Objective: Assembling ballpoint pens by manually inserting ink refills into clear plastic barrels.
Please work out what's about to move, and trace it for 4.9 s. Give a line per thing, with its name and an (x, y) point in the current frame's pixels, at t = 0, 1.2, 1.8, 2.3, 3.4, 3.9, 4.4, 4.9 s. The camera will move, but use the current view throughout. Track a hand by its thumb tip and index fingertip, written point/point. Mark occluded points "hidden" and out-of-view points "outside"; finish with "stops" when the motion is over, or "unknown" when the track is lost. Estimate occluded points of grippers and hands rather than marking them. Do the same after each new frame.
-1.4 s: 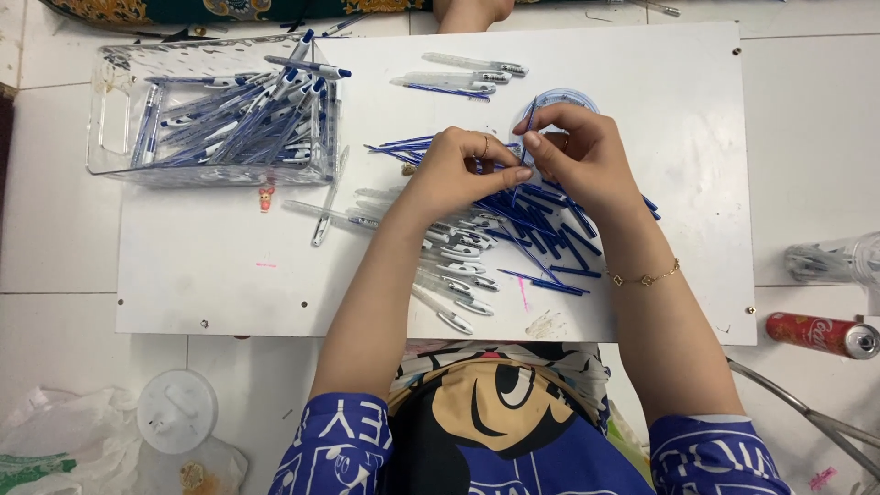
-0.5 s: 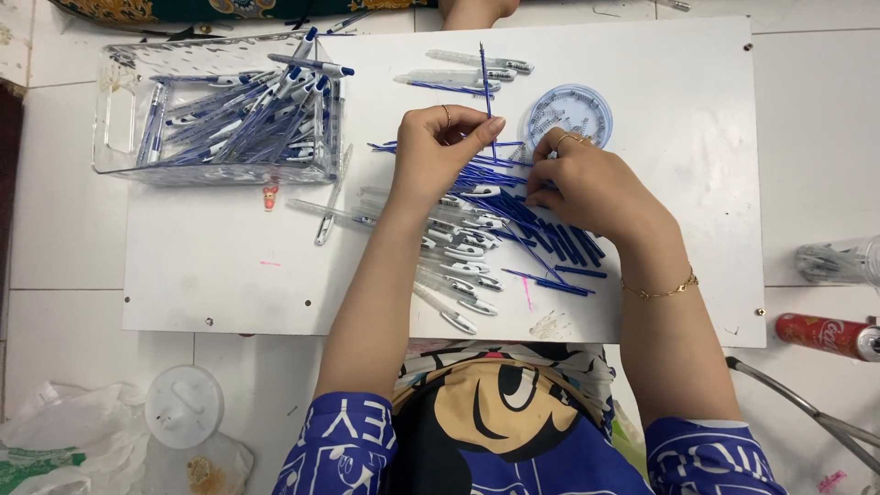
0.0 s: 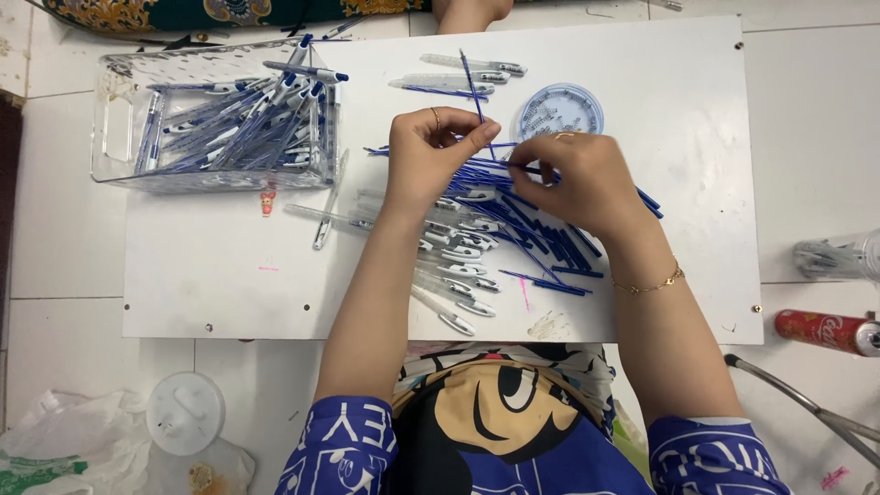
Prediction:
thin blue ink refill: (477, 104) (507, 83) (515, 110) (520, 120) (481, 141) (491, 145) (502, 149) hidden
dark blue pen plunger: (529, 169) (532, 127) (556, 123) (561, 124) (535, 138) (546, 138) (557, 138) hidden
clear plastic pen barrel: hidden hidden (431, 128) (429, 121) (481, 141) (491, 147) (502, 149) (263, 114)
left hand: (497, 126)/(486, 122) (469, 216)/(469, 161) (446, 125)/(445, 112) (438, 122)/(448, 108) (498, 142)/(508, 134) (505, 145)/(517, 136) (512, 144)/(527, 134) (292, 115)/(290, 104)
right hand: (516, 168)/(513, 160) (531, 122)/(532, 114) (564, 130)/(558, 121) (574, 120)/(563, 121) (539, 132)/(542, 116) (538, 122)/(539, 115) (611, 139)/(576, 54) (581, 105)/(585, 92)

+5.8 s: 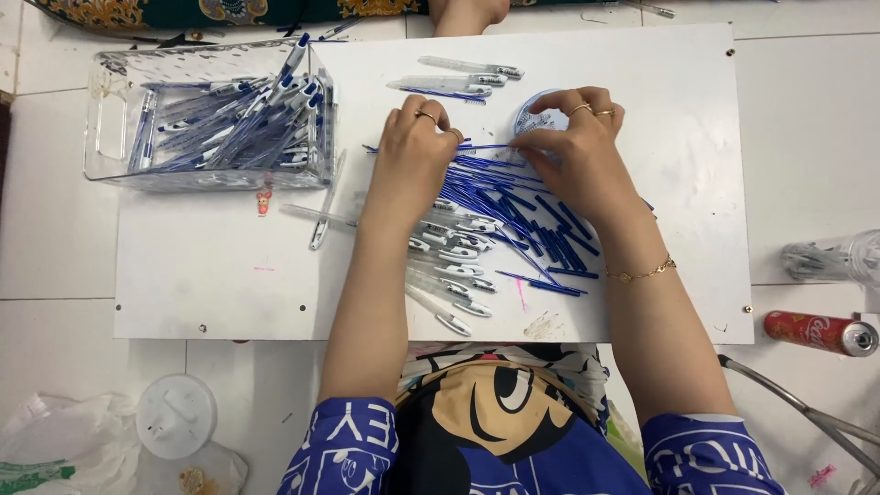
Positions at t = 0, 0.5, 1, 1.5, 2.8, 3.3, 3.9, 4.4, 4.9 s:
thin blue ink refill: hidden hidden (464, 112) (466, 105) (491, 118) (503, 146) (595, 100) (597, 103) (604, 94)
left hand: (448, 139)/(453, 139) (468, 159)/(477, 148) (471, 116)/(464, 111) (465, 110)/(458, 98) (495, 123)/(484, 116) (505, 164)/(506, 156) (482, 161)/(487, 146) (488, 166)/(492, 158) (535, 209)/(537, 190)
right hand: (524, 154)/(515, 148) (523, 168)/(516, 159) (509, 166)/(515, 159) (501, 167)/(511, 158) (506, 157)/(513, 154) (514, 152)/(514, 146) (567, 115)/(562, 113) (569, 120)/(560, 112) (573, 113)/(567, 109)

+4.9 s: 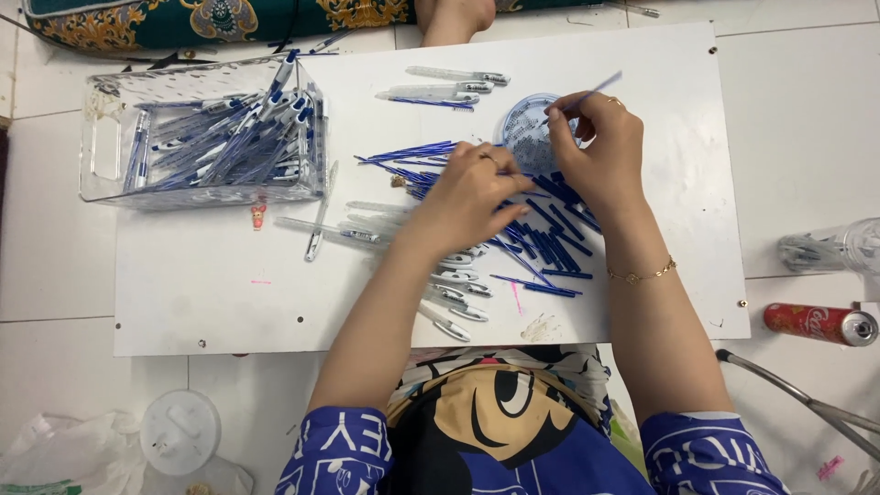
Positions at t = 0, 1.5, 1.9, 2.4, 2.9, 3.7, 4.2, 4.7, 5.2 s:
thin blue ink refill: (587, 94) (511, 124) (507, 129) (494, 134) (449, 69) (447, 49) (511, 113) stops
dark blue pen plunger: hidden (452, 119) (458, 126) (455, 132) (418, 109) (421, 95) (463, 127) stops
clear plastic pen barrel: hidden hidden hidden hidden hidden (669, 53) (636, 83) (627, 83) (633, 87)
left hand: (525, 210)/(526, 191) (462, 118)/(462, 110) (472, 126)/(477, 121) (462, 136)/(471, 119) (427, 109)/(428, 93) (423, 105)/(424, 83) (459, 133)/(474, 121) (454, 131)/(470, 117) (453, 133)/(468, 119)
right hand: (558, 113)/(552, 110) (551, 120)/(540, 136) (551, 124)/(538, 138) (530, 135)/(525, 144) (481, 183)/(485, 190) (616, 71)/(626, 73) (609, 76)/(601, 71) (603, 77)/(588, 75) (591, 80)/(588, 81)

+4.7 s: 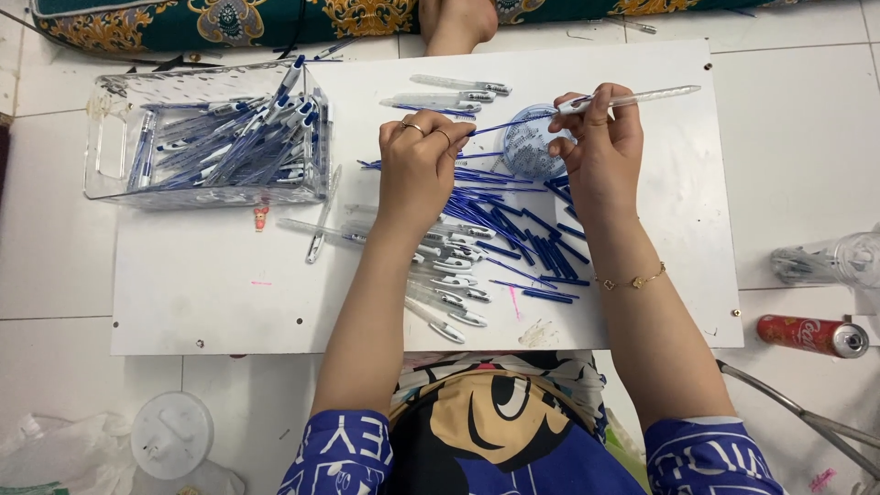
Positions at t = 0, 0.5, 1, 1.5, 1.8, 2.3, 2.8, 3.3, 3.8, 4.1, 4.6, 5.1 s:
thin blue ink refill: (509, 124) (511, 128) (510, 128) (556, 135) (556, 141) (547, 140) (510, 141) (525, 135) (247, 108) hidden hidden hidden
dark blue pen plunger: (462, 135) (462, 138) (463, 139) (485, 150) (481, 160) (478, 162) hidden hidden hidden hidden hidden hidden
clear plastic pen barrel: (627, 99) (634, 103) (615, 107) (564, 132) (564, 138) (555, 137) (510, 141) (525, 135) (247, 108) hidden hidden hidden
left hand: (458, 140)/(474, 127) (456, 143)/(472, 129) (459, 141)/(473, 131) (503, 154)/(507, 136) (504, 156)/(500, 131) (446, 120)/(470, 80) (434, 140)/(518, 130) (510, 155)/(521, 129) (271, 114)/(245, 121) (272, 111)/(210, 145) (394, 119)/(393, 90) (465, 174)/(468, 170)
right hand: (605, 92)/(590, 90) (594, 95)/(589, 96) (572, 103)/(572, 102) (525, 133)/(525, 133) (522, 134)/(519, 143) (523, 135)/(514, 144) (480, 178)/(481, 180) (478, 185)/(476, 180) (562, 112)/(564, 108) (546, 139)/(544, 127) (502, 180)/(495, 164) (503, 177)/(506, 173)

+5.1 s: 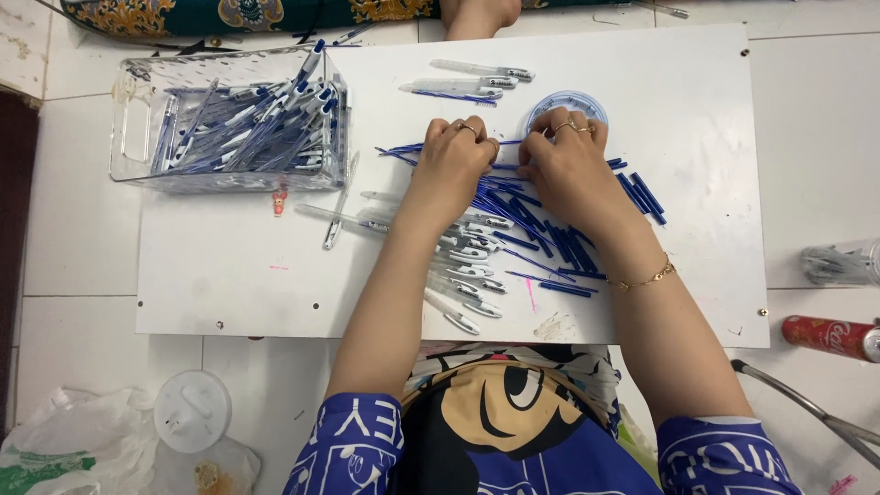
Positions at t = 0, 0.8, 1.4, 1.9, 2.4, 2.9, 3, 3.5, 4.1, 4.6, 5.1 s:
thin blue ink refill: hidden (468, 115) (470, 112) (477, 116) (529, 109) (570, 77) (567, 77) (560, 78) (512, 109) (496, 132) (500, 127)
dark blue pen plunger: hidden hidden hidden hidden hidden hidden hidden hidden (482, 95) (444, 92) (446, 91)
left hand: (486, 163)/(489, 159) (440, 89)/(434, 79) (440, 89)/(432, 79) (452, 93)/(444, 79) (505, 152)/(509, 128) (509, 170)/(515, 158) (524, 189)/(526, 184) (510, 208)/(517, 191) (477, 110)/(476, 95) (451, 97)/(443, 83) (452, 97)/(448, 80)
right hand: (525, 167)/(528, 163) (513, 163)/(516, 149) (514, 162)/(520, 145) (510, 163)/(518, 145) (529, 137)/(538, 122) (563, 120)/(570, 109) (561, 120)/(571, 111) (558, 121)/(567, 113) (536, 145)/(541, 135) (531, 159)/(529, 149) (532, 156)/(531, 146)

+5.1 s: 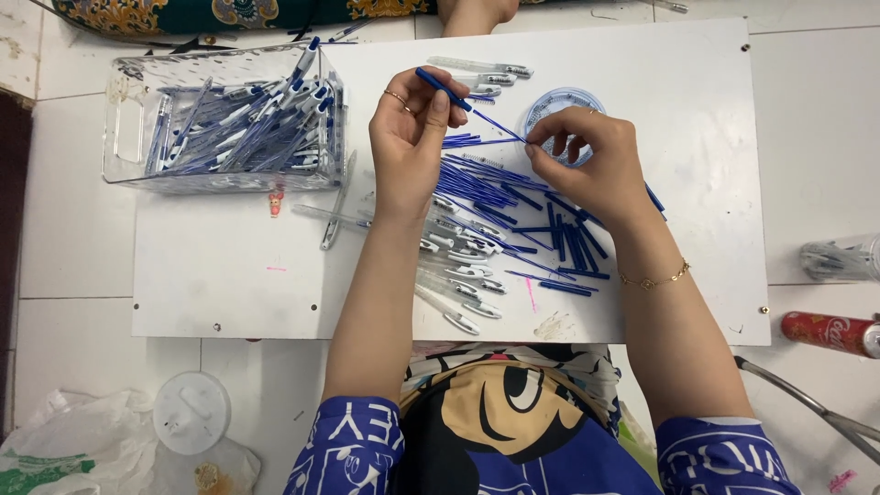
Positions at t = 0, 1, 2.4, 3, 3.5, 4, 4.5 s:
thin blue ink refill: (498, 125) (500, 123) (501, 123) (498, 123) (505, 120) (558, 117) (531, 103)
dark blue pen plunger: (443, 89) (433, 84) (445, 92) (451, 93) (452, 91) (496, 146) (522, 158)
left hand: (449, 95)/(445, 78) (438, 91)/(436, 72) (443, 96)/(440, 84) (448, 100)/(447, 79) (458, 98)/(452, 82) (507, 152)/(503, 150) (520, 171)/(526, 162)
right hand: (531, 154)/(529, 144) (532, 148)/(530, 139) (530, 152)/(531, 142) (522, 156)/(521, 147) (536, 147)/(534, 134) (567, 119)/(583, 83) (531, 150)/(537, 119)

